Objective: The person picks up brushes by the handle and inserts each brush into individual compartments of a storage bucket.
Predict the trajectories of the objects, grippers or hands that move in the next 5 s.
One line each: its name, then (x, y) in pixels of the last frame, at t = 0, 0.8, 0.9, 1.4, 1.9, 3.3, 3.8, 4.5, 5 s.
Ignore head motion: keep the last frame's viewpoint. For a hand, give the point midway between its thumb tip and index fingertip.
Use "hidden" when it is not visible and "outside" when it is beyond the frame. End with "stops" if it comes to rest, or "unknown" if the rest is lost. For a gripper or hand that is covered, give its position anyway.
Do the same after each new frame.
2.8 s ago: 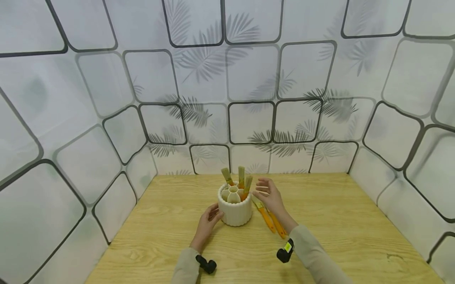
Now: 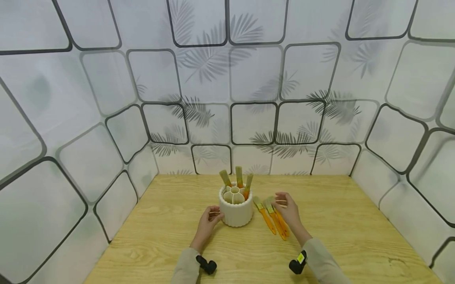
right hand: (273, 198) (275, 203) (275, 203) (277, 207) (278, 210) (279, 214) stops

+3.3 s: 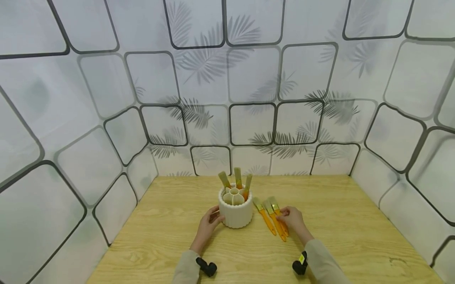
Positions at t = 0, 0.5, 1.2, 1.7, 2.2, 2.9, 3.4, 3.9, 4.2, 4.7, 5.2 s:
orange-handled paintbrush: (279, 215) (279, 216) (279, 216) (279, 216) (280, 215) (279, 214) (281, 213) (281, 212) (281, 210) (279, 207) (279, 204)
right hand: (279, 215) (279, 215) (279, 216) (278, 216) (279, 216) (279, 215) (279, 214) (280, 212) (280, 210) (278, 206) (277, 202)

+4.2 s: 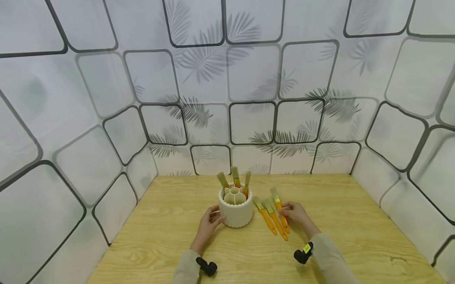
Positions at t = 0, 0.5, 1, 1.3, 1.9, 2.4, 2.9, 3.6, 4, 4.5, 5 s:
orange-handled paintbrush: (281, 210) (280, 207) (279, 203) (278, 201) (276, 198) (275, 196) (273, 194) (271, 192) (270, 191) (267, 190) (264, 189)
right hand: (280, 210) (278, 206) (278, 201) (277, 200) (275, 197) (274, 196) (271, 194) (269, 192) (268, 190) (267, 190) (263, 189)

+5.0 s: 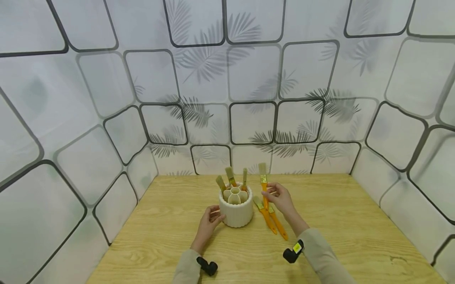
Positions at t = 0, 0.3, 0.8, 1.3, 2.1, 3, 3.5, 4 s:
orange-handled paintbrush: (264, 189) (264, 188) (262, 186) (261, 182) (260, 178) (257, 174) (254, 175) (252, 178)
right hand: (264, 189) (263, 188) (261, 188) (260, 184) (259, 179) (256, 175) (253, 175) (250, 179)

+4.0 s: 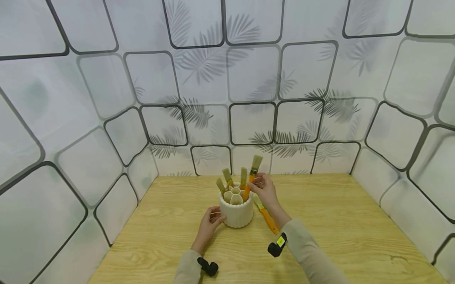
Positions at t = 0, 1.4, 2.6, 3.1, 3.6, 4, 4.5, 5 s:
orange-handled paintbrush: (252, 178) (246, 196) stops
right hand: (250, 179) (251, 184) (263, 191) (266, 195) (268, 201) (269, 204) (270, 207) (271, 210)

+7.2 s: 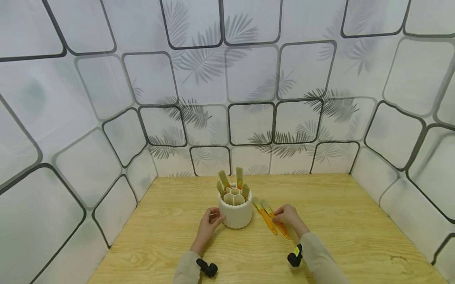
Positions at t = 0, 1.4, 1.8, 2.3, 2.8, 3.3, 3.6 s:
orange-handled paintbrush: (275, 219) (276, 218) (275, 218) (274, 216) (272, 211) (270, 204) (269, 200)
right hand: (274, 217) (274, 216) (275, 216) (272, 213) (270, 206) (268, 200) (267, 196)

